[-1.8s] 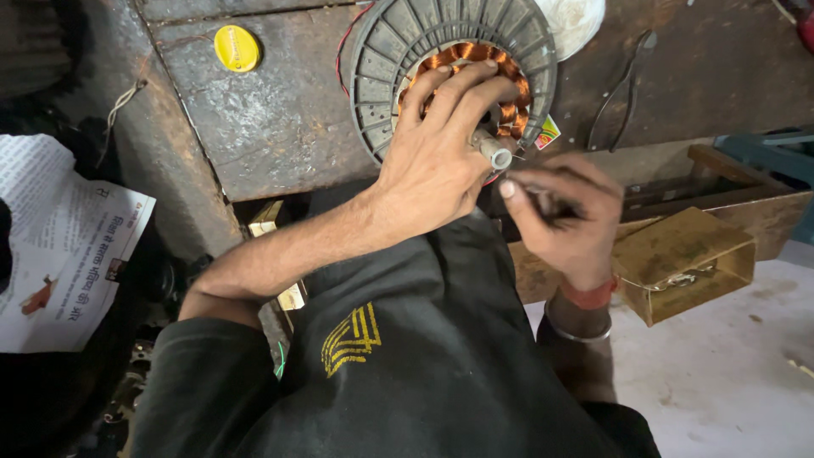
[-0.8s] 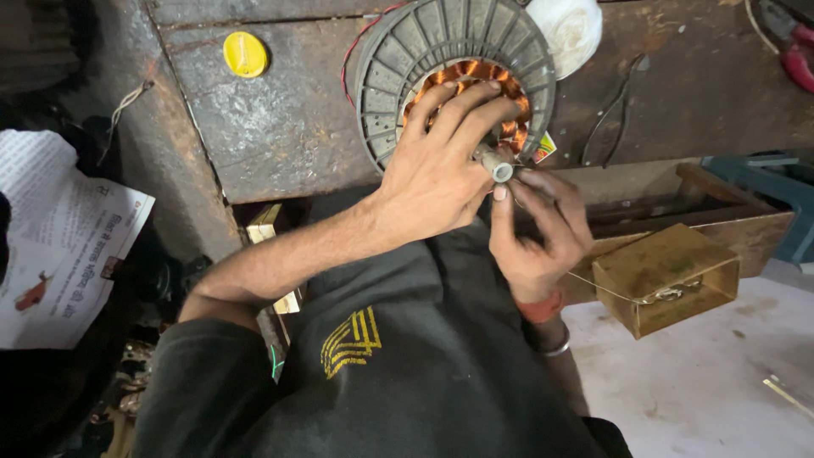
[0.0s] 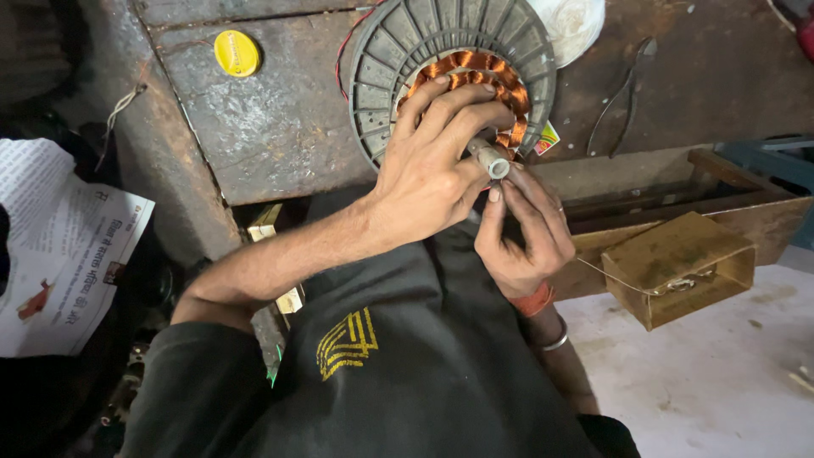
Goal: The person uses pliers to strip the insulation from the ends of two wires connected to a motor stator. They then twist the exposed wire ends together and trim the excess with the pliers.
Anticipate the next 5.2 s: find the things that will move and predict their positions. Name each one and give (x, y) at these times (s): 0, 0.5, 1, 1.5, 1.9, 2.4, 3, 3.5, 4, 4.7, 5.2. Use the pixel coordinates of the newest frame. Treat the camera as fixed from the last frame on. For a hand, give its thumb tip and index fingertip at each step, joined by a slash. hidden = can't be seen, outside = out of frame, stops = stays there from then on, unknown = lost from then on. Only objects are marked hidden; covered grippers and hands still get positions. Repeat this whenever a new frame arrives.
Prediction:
left hand: (482, 190)/(482, 168) (488, 176)/(492, 163) (495, 181)/(503, 164) (479, 182)/(489, 167) (478, 183)/(489, 164) (478, 187)/(487, 167) (477, 188)/(478, 174) (475, 191)/(486, 171) (474, 189)/(487, 169) (491, 186)/(490, 170) (492, 183)/(496, 163)
right hand: (501, 187)/(506, 180) (501, 184)/(504, 181) (507, 196)/(511, 188) (504, 182)/(514, 172) (510, 168)/(517, 161) (504, 186)/(510, 179) (530, 157)/(538, 151) (511, 177)/(518, 171) (510, 189)/(518, 179) (498, 195)/(508, 188) (502, 196)/(507, 189)

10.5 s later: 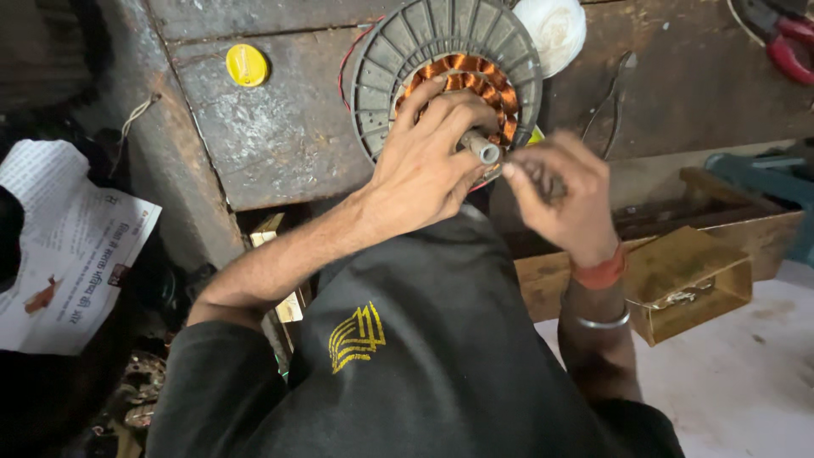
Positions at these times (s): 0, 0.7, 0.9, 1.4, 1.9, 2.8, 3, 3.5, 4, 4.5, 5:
left hand: (471, 176)/(486, 158) (476, 180)/(475, 164) (482, 174)/(484, 156) (484, 175)/(483, 155) stops
right hand: (510, 165)/(516, 157) (515, 156)/(523, 150) (494, 177)/(501, 169) (497, 181)/(502, 177) (500, 185)/(510, 182) (499, 177)/(507, 172) stops

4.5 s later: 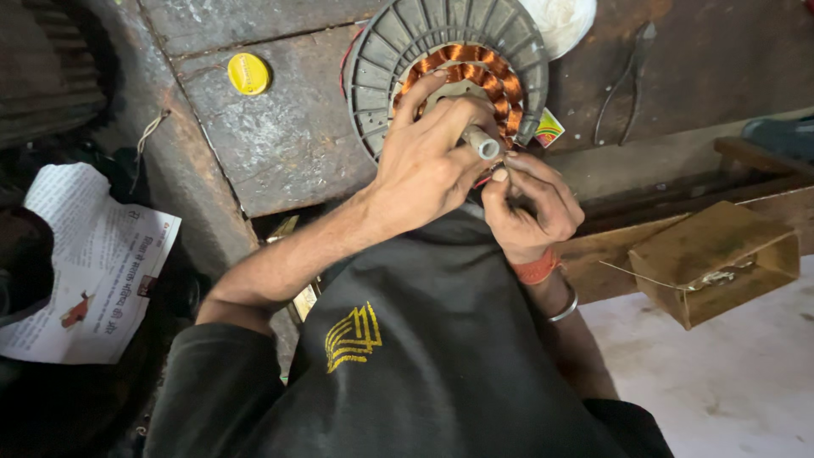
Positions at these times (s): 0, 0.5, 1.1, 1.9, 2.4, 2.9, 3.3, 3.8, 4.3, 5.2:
left hand: (492, 167)/(491, 151) (491, 165)/(491, 146) (476, 171)/(483, 159) stops
right hand: (505, 168)/(513, 166) (501, 169)/(510, 163) (514, 165)/(522, 151) (504, 175)/(511, 162) (510, 163)/(515, 151) (520, 154)/(523, 144) (517, 175)/(525, 162) (523, 167)/(523, 155) (521, 160)/(527, 146) (534, 166)/(523, 165)

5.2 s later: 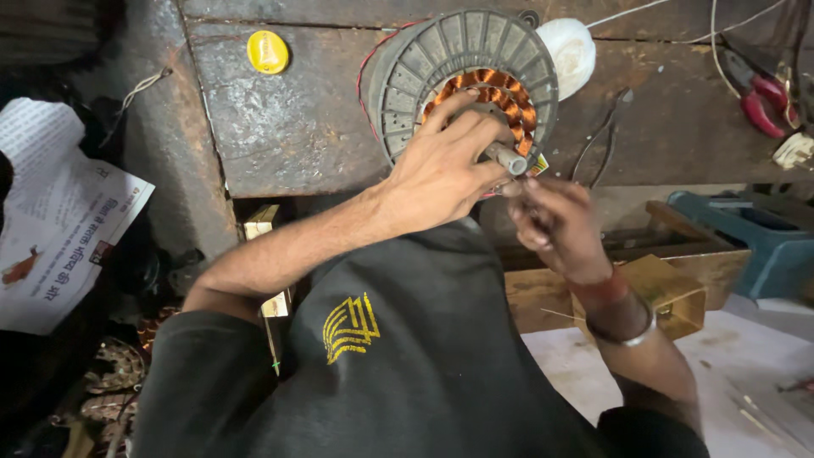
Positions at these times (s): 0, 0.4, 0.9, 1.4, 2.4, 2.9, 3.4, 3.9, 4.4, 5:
right hand: (528, 190)/(516, 189) (519, 187)/(527, 175) (523, 194)/(530, 184) (529, 190)/(537, 175) (516, 192)/(516, 184) (521, 184)/(527, 176) (520, 189)/(527, 179) (524, 191)/(537, 174) (531, 192)/(537, 185) (535, 186)/(525, 186)

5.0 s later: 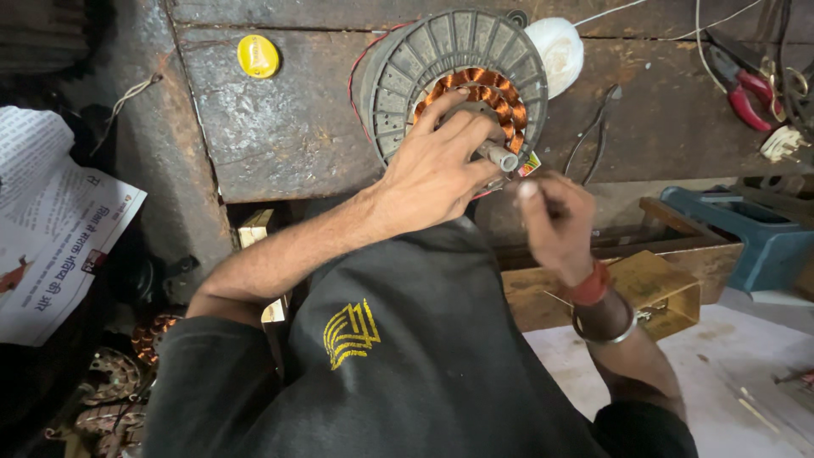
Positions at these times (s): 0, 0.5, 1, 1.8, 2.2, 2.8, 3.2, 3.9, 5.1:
copper-wound motor stator on gray ribbed base: (468, 120) (466, 120) (469, 118) (441, 111) (441, 111) (441, 111) (441, 111) (407, 117) (404, 119)
short white insulation sleeve: (698, 42) (698, 42) (698, 42) (698, 42) outside (664, 67) (560, 154) (479, 141) (451, 146)
left hand: (477, 186)/(489, 172) (482, 187)/(491, 171) (485, 190)/(490, 163) (490, 239)/(457, 246) (529, 254)/(512, 253) (477, 184)/(399, 173) (437, 212)/(411, 200) (434, 159)/(432, 131) (418, 162)/(426, 131)
right hand: (524, 187)/(514, 187) (504, 184)/(541, 176) (543, 164)/(571, 133) (747, 53)/(748, 39) (655, 40)/(671, 27) (682, 108)/(688, 82) (595, 170)/(598, 156) (496, 152)/(497, 140) (463, 153)/(469, 140)

